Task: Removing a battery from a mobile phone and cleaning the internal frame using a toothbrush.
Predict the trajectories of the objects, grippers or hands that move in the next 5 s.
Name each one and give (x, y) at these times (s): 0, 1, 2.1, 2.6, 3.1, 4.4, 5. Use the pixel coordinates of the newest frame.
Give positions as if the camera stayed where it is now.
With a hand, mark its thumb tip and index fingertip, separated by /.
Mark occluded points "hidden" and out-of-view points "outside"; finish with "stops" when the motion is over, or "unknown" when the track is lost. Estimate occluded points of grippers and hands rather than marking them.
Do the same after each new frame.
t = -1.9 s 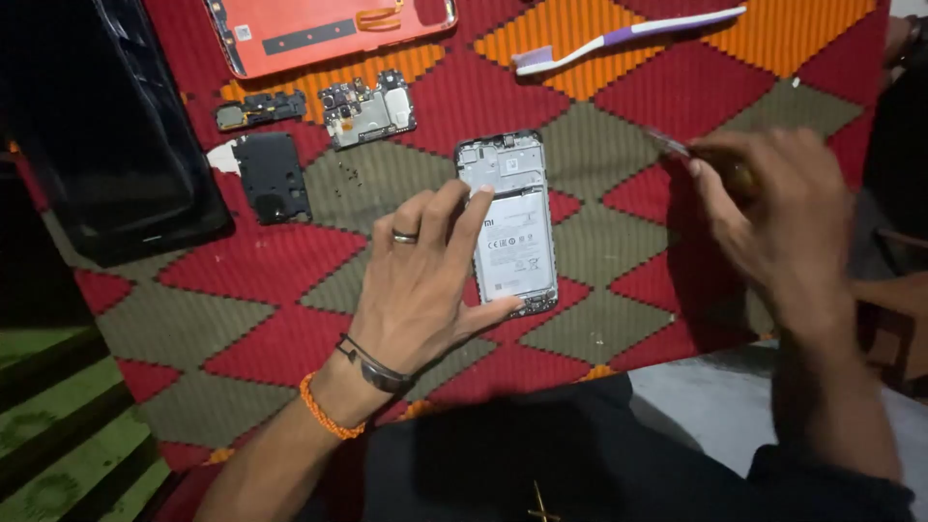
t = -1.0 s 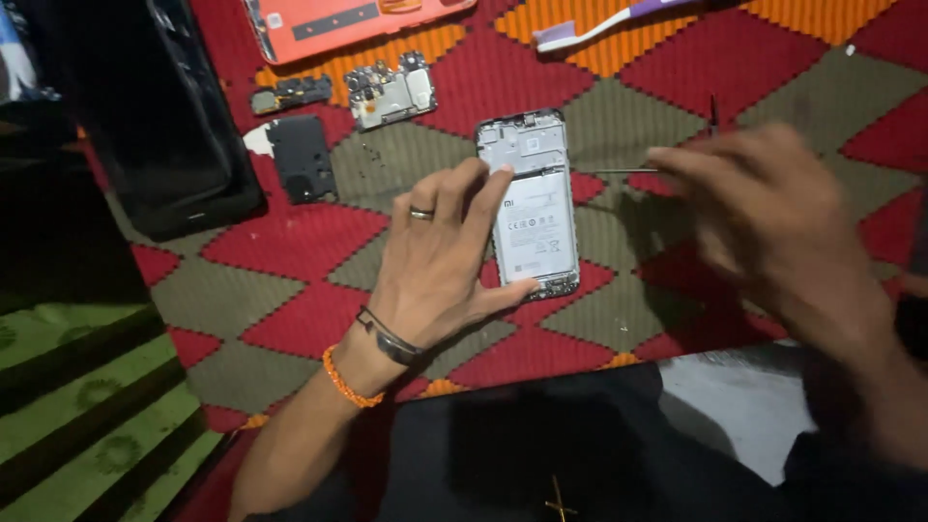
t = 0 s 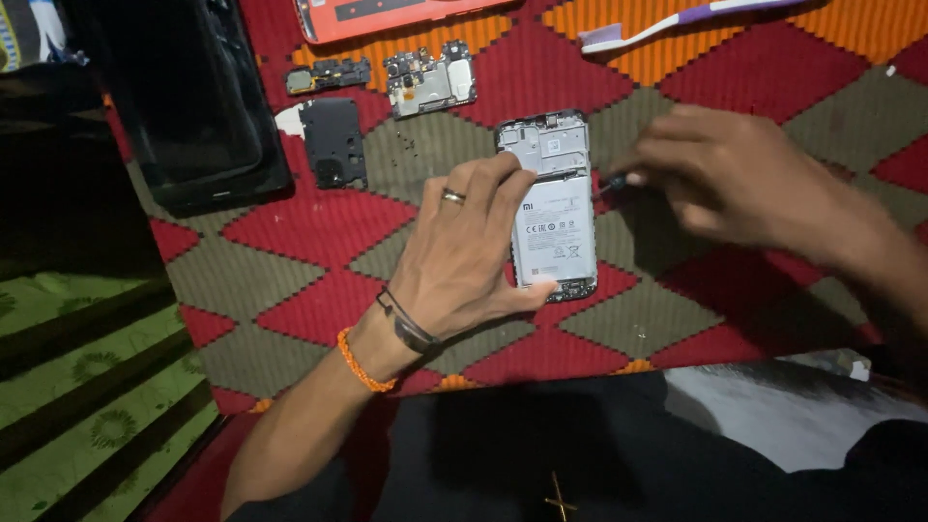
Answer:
white phone battery: (555, 231) (541, 267) (565, 251) (566, 237) (569, 244) (376, 255) (379, 253)
blue-handled screwdriver: (616, 184) (628, 198) (627, 190) (638, 186) (639, 183) (613, 197) (669, 174)
left hand: (555, 289)/(527, 175) (531, 296)/(535, 277) (538, 308)/(538, 296) (517, 290)/(504, 249) (517, 288)/(511, 260) (339, 248)/(324, 216) (507, 293)/(493, 257)
right hand: (675, 197)/(625, 160) (660, 202)/(634, 187) (615, 224)/(593, 226) (619, 219)/(594, 216) (618, 222)/(603, 228) (602, 225)/(577, 230) (677, 179)/(630, 193)

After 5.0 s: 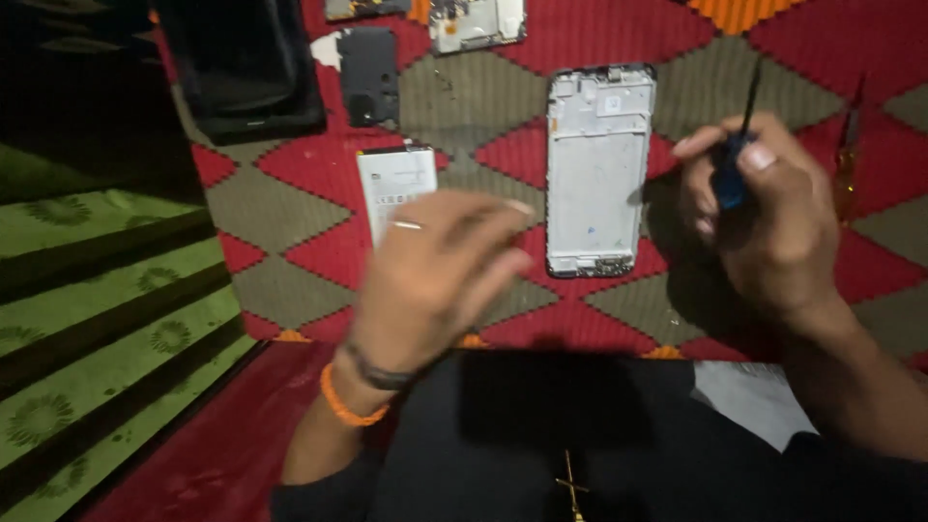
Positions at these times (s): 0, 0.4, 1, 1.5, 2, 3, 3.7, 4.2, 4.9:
grey phone frame: (597, 171) (597, 171) (597, 171) (597, 171) (597, 171) (597, 171) (585, 171) (546, 161) (654, 212)
blue-handled screwdriver: (740, 142) (790, 109) (765, 113) (763, 114) (752, 116) (738, 119) (695, 184) (726, 167) (761, 239)
small charging circuit board: (602, 267) (602, 267) (609, 265) (580, 257) (491, 122) (496, 69) stops
left hand: (530, 255)/(519, 214) (596, 276)/(582, 254) (592, 273)/(581, 257) (561, 256)/(552, 252) (479, 130)/(455, 109) (542, 172)/(525, 135) (633, 242)/(576, 150) (518, 225)/(511, 159) (529, 269)/(544, 277)
right hand: (747, 149)/(688, 161) (785, 116)/(745, 92) (750, 127)/(732, 99) (754, 122)/(726, 95) (744, 122)/(715, 99) (726, 122)/(714, 115) (681, 213)/(650, 189) (664, 189)/(688, 184) (677, 208)/(723, 157)

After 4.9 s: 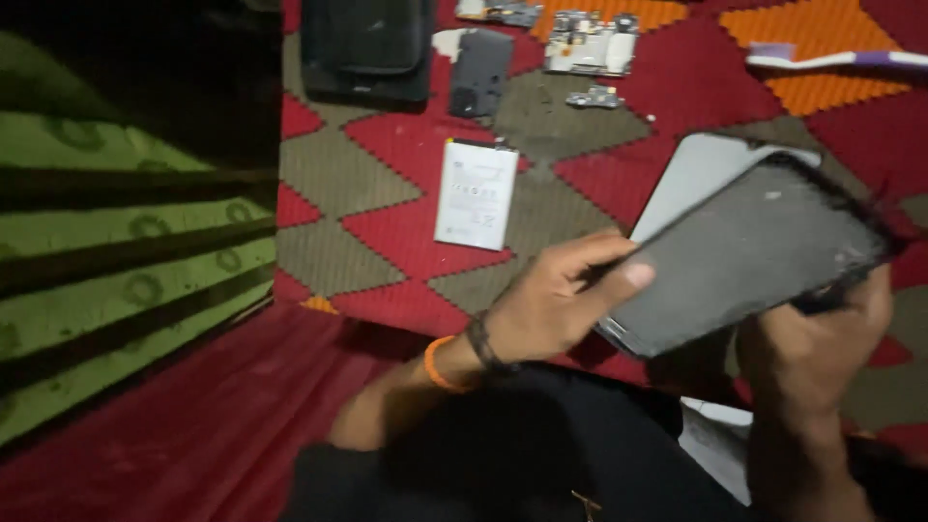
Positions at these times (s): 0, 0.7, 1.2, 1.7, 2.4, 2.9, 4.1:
grey phone frame: (747, 254) (726, 257) (743, 254) (757, 252) (736, 230) (701, 243) (724, 261)
blue-handled screwdriver: (826, 300) hidden hidden hidden (899, 251) (891, 231) outside
white screen panel: (693, 174) (650, 234) (374, 192) (380, 187) (379, 201) stops
left hand: (643, 274)/(640, 287) (605, 311)/(624, 268) (349, 207)/(324, 148) (373, 211)/(345, 169) (528, 227)/(467, 155) (660, 336)/(709, 251) (697, 308)/(684, 206)
right hand: (752, 259)/(806, 224) (779, 283)/(811, 260) unknown

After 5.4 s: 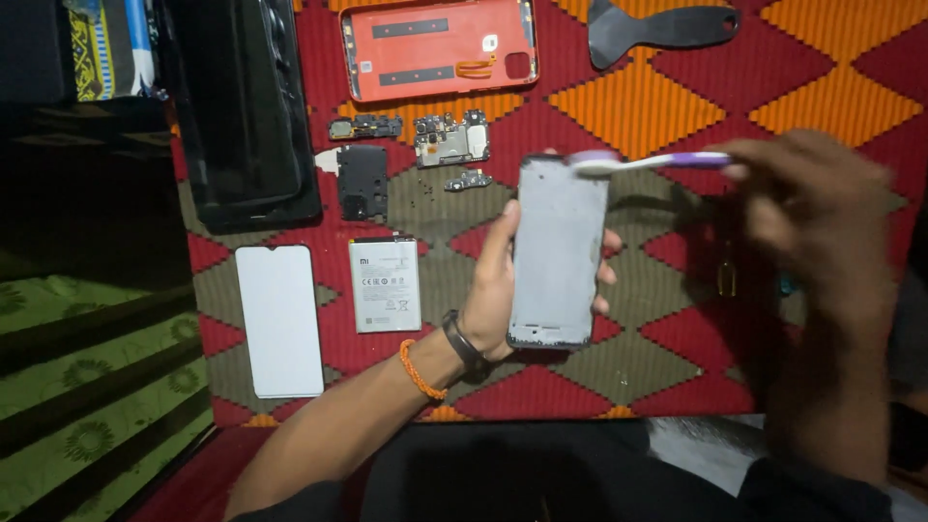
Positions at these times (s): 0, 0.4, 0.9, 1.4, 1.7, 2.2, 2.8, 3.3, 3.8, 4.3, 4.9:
purple and white toothbrush: (689, 160) (716, 153) (694, 171) (643, 177) (626, 187) (666, 182) (651, 195) (664, 192) (750, 154) (629, 278) (616, 298)
left hand: (511, 203)/(603, 209) (501, 202)/(597, 205) (503, 202)/(597, 205) (507, 208)/(600, 211) (509, 211)/(602, 215) (510, 215)/(605, 216) (507, 209)/(600, 220) (506, 207)/(600, 215) (499, 206)/(586, 201) (496, 207)/(583, 208) (491, 211)/(580, 211)
right hand: (736, 176)/(721, 151) (756, 167)/(736, 140) (718, 192)/(697, 166) (687, 176)/(678, 165) (708, 177)/(690, 180) (700, 181)/(700, 175) (709, 186)/(698, 183) (693, 191)/(695, 179) (769, 161)/(775, 157) (692, 291)/(670, 274) (692, 314)/(655, 296)

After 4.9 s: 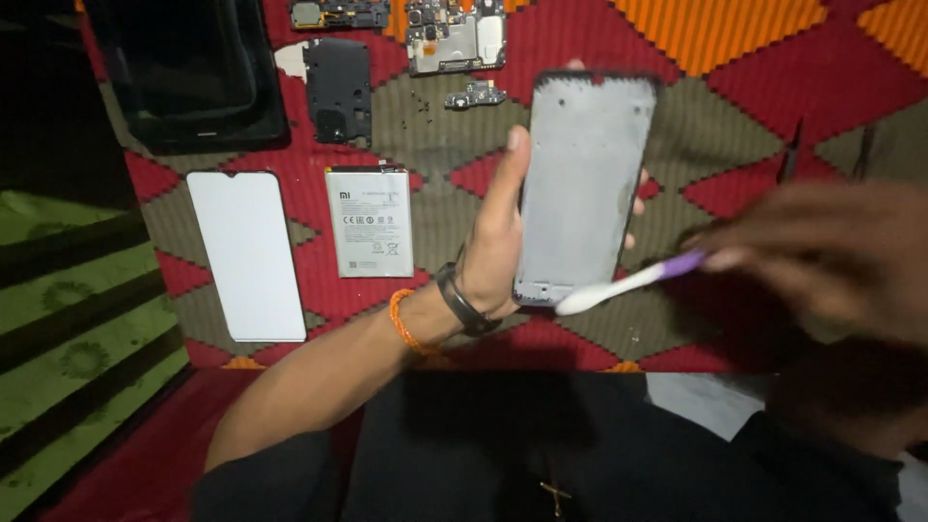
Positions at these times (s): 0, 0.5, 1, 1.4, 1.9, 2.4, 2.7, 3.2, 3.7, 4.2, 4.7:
grey phone frame: (584, 188) (590, 188) (580, 175) (583, 191) (593, 195) (594, 206) (589, 206) (584, 213) (587, 206) stops
purple and white toothbrush: (676, 265) (656, 275) (625, 275) (684, 176) (692, 152) (712, 119) (697, 131) (701, 162) (672, 264) (698, 261) (701, 181)
left hand: (512, 133)/(626, 139) (521, 131)/(634, 139) (510, 124)/(623, 120) (522, 133)/(627, 125) (539, 143)/(639, 130) (532, 137)/(615, 90) (527, 139)/(647, 151) (522, 133)/(596, 81) (515, 133)/(589, 71) (513, 134)/(584, 75) (540, 139)/(607, 77)
right hand: (738, 275)/(696, 250) (712, 281)/(680, 250) (685, 282)/(683, 258) (721, 249)/(714, 224) (731, 195)/(741, 174) (740, 162)/(757, 152) (741, 149)/(744, 144) (750, 171)/(765, 163) (749, 251)/(730, 237) (800, 259)/(763, 231) (759, 212)/(756, 183)

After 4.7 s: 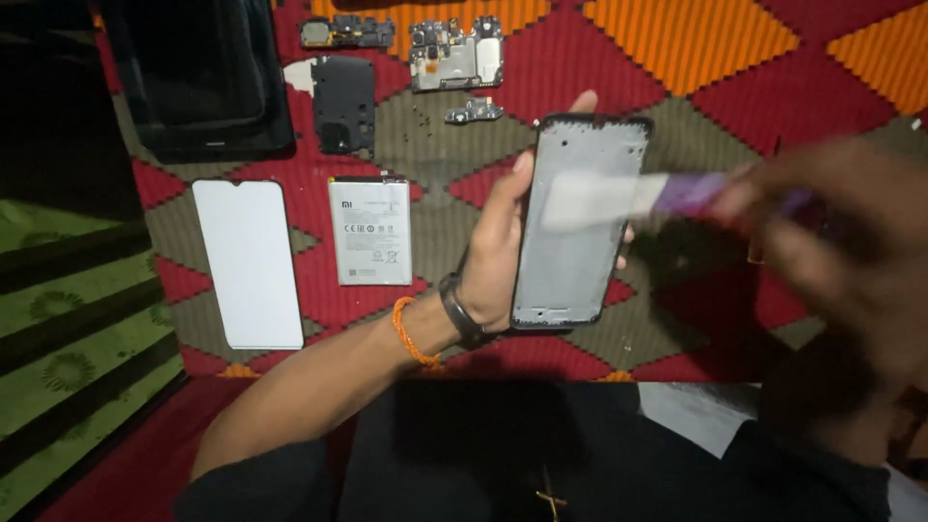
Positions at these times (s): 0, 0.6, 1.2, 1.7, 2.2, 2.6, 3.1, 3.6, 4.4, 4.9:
grey phone frame: (579, 222) (579, 219) (578, 224) (571, 226) (576, 223) (581, 225) (584, 233) (584, 233) (568, 232) (561, 235)
purple and white toothbrush: (682, 194) (626, 273) (624, 293) (640, 295) (664, 281) (737, 150) (664, 178) (677, 157) (760, 143) (685, 235)
left hand: (528, 156)/(591, 99) (527, 150)/(586, 92) (521, 150)/(588, 98) (516, 146)/(590, 101) (518, 146)/(586, 94) (524, 149)/(594, 98) (527, 162)/(607, 127) (531, 164)/(604, 116) (569, 167)/(586, 136) (560, 168)/(581, 154)
right hand: (736, 223)/(732, 196) (683, 258)/(676, 249) (684, 283)/(678, 268) (714, 279)/(696, 266) (733, 259)/(719, 246) (764, 194)/(759, 174) (727, 176)/(738, 167) (775, 170)/(751, 150) (768, 172)/(770, 149) (717, 246)/(706, 206)

